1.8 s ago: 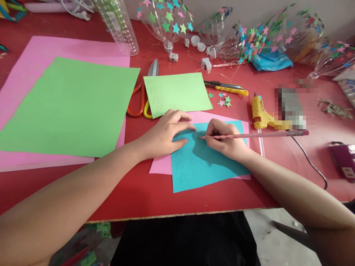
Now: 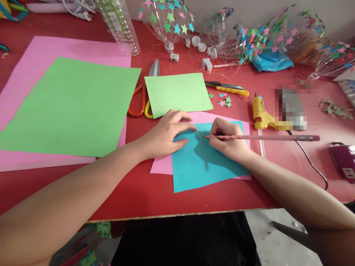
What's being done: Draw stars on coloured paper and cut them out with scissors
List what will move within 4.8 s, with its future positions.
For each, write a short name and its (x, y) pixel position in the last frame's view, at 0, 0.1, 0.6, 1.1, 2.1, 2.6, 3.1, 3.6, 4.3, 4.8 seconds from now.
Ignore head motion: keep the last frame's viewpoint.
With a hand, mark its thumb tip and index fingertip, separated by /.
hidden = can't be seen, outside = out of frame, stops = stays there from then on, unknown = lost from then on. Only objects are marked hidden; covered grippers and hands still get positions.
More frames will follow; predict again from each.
pink pencil: (254, 137) (254, 139) (251, 144) (256, 130) (247, 141) (248, 140) (252, 139) (254, 136) (249, 146) (245, 150)
right hand: (211, 138)/(217, 138) (211, 139)/(217, 139) (209, 143)/(213, 143) (212, 126)/(217, 132) (207, 147)/(211, 149) (207, 141)/(211, 142) (209, 144)/(214, 145) (212, 146)/(216, 147) (206, 147)/(210, 148) (204, 147)/(208, 149)

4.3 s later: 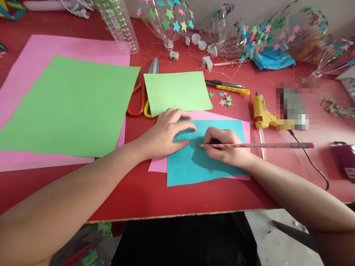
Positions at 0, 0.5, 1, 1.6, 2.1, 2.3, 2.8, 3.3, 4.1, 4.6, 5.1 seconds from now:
pink pencil: (250, 146) (246, 150) (254, 146) (256, 144) (254, 151) (253, 152) (255, 140) (250, 148) (245, 146) (246, 146) (252, 142)
blue paper sheet: (206, 151) (206, 151) (206, 151) (206, 151) (206, 151) (206, 151) (206, 151) (202, 144) stops
right hand: (206, 147)/(211, 148) (204, 147)/(208, 149) (210, 143)/(214, 145) (212, 142)/(217, 144) (209, 148)/(213, 149) (208, 149)/(212, 151) (208, 141)/(212, 145) (207, 151)/(209, 153) (203, 149)/(209, 151) (203, 146)/(209, 148) (207, 150)/(213, 151)

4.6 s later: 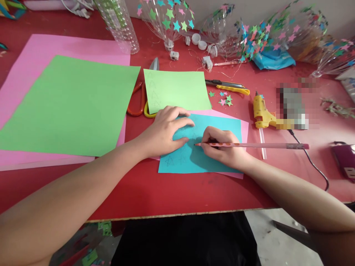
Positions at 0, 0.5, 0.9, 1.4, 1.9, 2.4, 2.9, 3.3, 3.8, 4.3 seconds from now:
pink pencil: (246, 146) (252, 142) (252, 142) (249, 147) (243, 153) (248, 152) (254, 150) (254, 153) (251, 159) (250, 153)
left hand: (187, 137)/(193, 128) (188, 138)/(192, 127) (187, 137)/(193, 127) (188, 137)/(192, 127) (187, 137)/(192, 127) (187, 137)/(192, 127) (188, 137)/(193, 127) (188, 137)/(193, 127) (187, 138)/(193, 128) (193, 144)/(193, 127)
right hand: (203, 146)/(209, 148) (207, 149)/(213, 150) (209, 150)/(214, 152) (205, 151)/(210, 153) (200, 152)/(204, 153) (204, 150)/(208, 151) (207, 148)/(213, 149) (208, 149)/(213, 150) (206, 154)/(210, 157) (201, 152)/(208, 156)

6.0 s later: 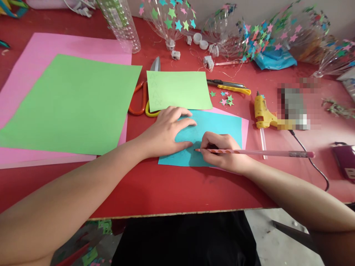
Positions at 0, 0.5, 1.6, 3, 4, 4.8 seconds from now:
pink pencil: (248, 152) (254, 149) (247, 155) (256, 158) (252, 164) (210, 182)
left hand: (191, 143)/(195, 127) (192, 143)/(195, 127) (189, 137)/(195, 127) (190, 137)/(194, 127) (189, 137)/(194, 127) (175, 111)/(182, 110)
right hand: (205, 152)/(209, 153) (208, 156)/(212, 156) (201, 157)/(207, 157) (207, 153)/(212, 154) (204, 161)/(209, 165) (193, 168)/(191, 156)

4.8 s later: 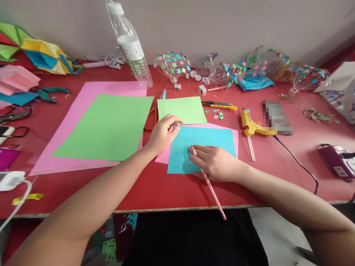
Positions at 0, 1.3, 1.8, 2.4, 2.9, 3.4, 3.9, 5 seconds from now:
pink pencil: (207, 181) (209, 150) (230, 136) (211, 165) (224, 163) (244, 136) (220, 131) (221, 135)
blue paper sheet: (201, 149) (203, 160) (201, 136) (175, 108) stops
small pink paper sheet: (198, 146) (198, 146) (198, 146) (198, 146) (211, 156) (220, 161) stops
left hand: (178, 126)/(182, 125) (186, 138)/(190, 128) (179, 127)/(178, 122) (160, 113)/(156, 99) (205, 172)/(206, 158) (208, 177)/(205, 156) (192, 166)/(196, 153) (192, 160)/(194, 153)
right hand: (193, 170)/(191, 160) (206, 134)/(203, 133) (224, 123)/(229, 116) (195, 154)/(192, 143) (203, 139)/(203, 142) (204, 128)/(202, 138) (197, 139)/(198, 138) (196, 142)/(198, 143)

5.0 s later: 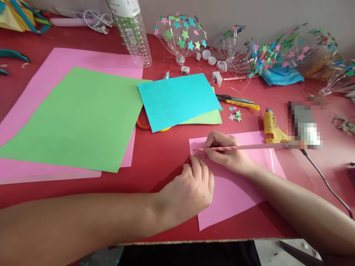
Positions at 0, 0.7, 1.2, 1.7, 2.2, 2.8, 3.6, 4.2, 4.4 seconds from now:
pink pencil: (244, 147) (246, 146) (249, 146) (251, 146) (249, 148) (243, 152) (252, 153) (250, 156) (248, 158)
right hand: (207, 151)/(211, 153) (207, 143)/(211, 147) (210, 145)/(215, 149) (212, 148)/(218, 151) (209, 148)/(214, 151) (206, 150)/(209, 151) (209, 146)/(216, 149) (208, 152)/(214, 154) (207, 152)/(212, 156)

